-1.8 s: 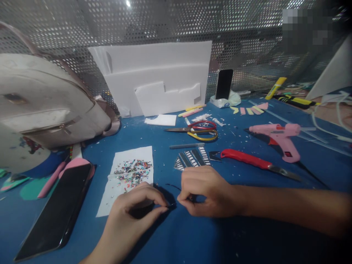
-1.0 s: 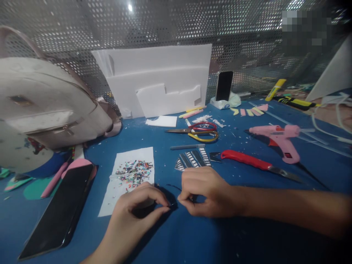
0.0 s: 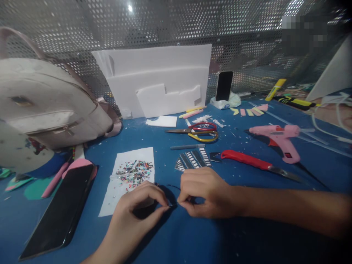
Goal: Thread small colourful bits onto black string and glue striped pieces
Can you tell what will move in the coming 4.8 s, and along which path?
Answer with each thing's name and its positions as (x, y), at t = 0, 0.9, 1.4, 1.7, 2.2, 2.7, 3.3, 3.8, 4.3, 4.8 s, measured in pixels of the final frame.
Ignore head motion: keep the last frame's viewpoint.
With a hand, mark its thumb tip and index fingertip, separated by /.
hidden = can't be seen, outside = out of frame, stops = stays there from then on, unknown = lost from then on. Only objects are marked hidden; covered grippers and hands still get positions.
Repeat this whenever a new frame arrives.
left hand: (166, 205)/(167, 212) (181, 226)/(186, 201) (169, 212)/(176, 216) (166, 205)/(170, 208) (161, 202)/(163, 200) (165, 202)/(167, 207) (162, 198)/(161, 190) stops
right hand: (183, 202)/(186, 206) (183, 188)/(186, 189) (184, 188)/(186, 189) (183, 189)/(186, 190) (183, 188)/(186, 189) (182, 191)/(186, 192) (184, 195)/(186, 199) (183, 197)/(186, 202) stops

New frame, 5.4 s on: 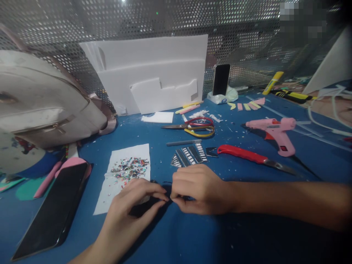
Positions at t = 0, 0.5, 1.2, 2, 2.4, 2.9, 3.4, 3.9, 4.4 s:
left hand: (161, 200)/(165, 199) (163, 201)/(166, 199) (165, 204)/(168, 202) (173, 219)/(170, 228) (173, 227)/(178, 234) (170, 221)/(172, 230) (142, 195)/(149, 202) (128, 172)/(132, 175) (128, 173)/(132, 175)
right hand: (177, 196)/(179, 200) (176, 198)/(178, 200) (175, 201)/(178, 202) (176, 205)/(174, 206) (179, 204)/(174, 207) (175, 210)/(174, 208) (175, 201)/(175, 203) stops

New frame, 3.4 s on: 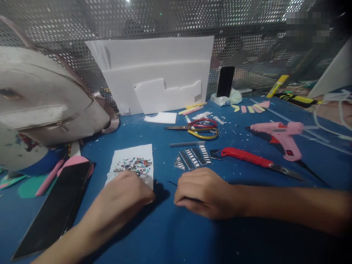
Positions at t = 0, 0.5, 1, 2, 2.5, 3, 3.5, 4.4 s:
left hand: (146, 196)/(154, 204) (131, 173)/(135, 175) (132, 173)/(135, 175) (134, 172)/(137, 173) (136, 172)/(138, 173) (135, 173)/(135, 173) (160, 201)/(160, 202) (160, 201)/(160, 201)
right hand: (179, 204)/(179, 206) (181, 202)/(180, 205) (182, 204)/(182, 207) (181, 203)/(180, 206) (181, 203)/(180, 206) (181, 203)/(180, 206) (182, 196)/(182, 201) (182, 192)/(184, 195)

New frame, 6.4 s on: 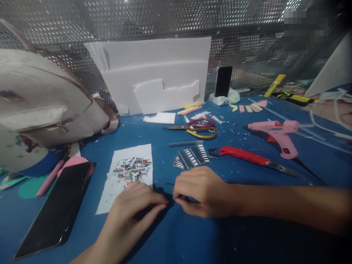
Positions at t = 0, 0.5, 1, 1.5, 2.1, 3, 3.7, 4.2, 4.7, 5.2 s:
left hand: (164, 203)/(168, 206) (166, 209)/(172, 193) (172, 214)/(178, 189) (169, 213)/(180, 191) (172, 221)/(192, 220) (170, 219)/(180, 224) (174, 224)/(182, 227) (160, 218)/(170, 213) (121, 168)/(119, 170) (118, 174)/(119, 176)
right hand: (178, 198)/(180, 200) (176, 209)/(175, 207) (177, 213)/(176, 215) (180, 199)/(178, 200) (177, 201)/(175, 203) (174, 199)/(175, 201) (173, 195)/(176, 195) (174, 202)/(177, 202) stops

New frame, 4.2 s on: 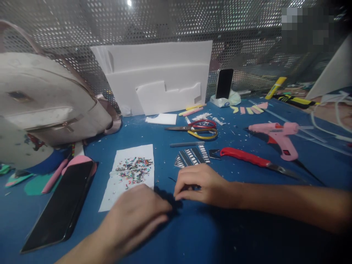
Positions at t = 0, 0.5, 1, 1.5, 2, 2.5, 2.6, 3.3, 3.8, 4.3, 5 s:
left hand: (162, 215)/(172, 211) (123, 167)/(122, 169) (121, 172)/(121, 174) (119, 170)/(121, 172) (123, 174)/(125, 175) (125, 175)/(124, 177) (125, 175)/(124, 177) (121, 170)/(122, 171) (120, 168)/(124, 170) (123, 167)/(121, 171) (151, 190)/(152, 195)

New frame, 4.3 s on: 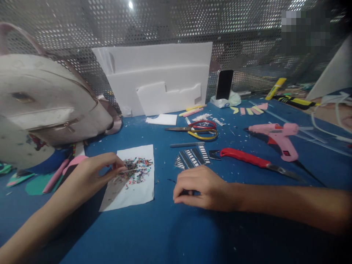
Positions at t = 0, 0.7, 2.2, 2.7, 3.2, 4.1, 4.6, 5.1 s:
left hand: (123, 167)/(122, 171) (151, 190)/(152, 196) (169, 211)/(166, 211) (168, 211)/(166, 211) (169, 210)/(167, 211) (168, 208)/(172, 210) (166, 205)/(172, 209) (167, 207)/(173, 213)
right hand: (175, 204)/(178, 203) (177, 201)/(176, 202) (178, 197)/(178, 197) (178, 197)/(179, 197) (178, 196)/(177, 198) (176, 208)/(176, 205) (175, 208)/(175, 204) (177, 205)/(176, 203)

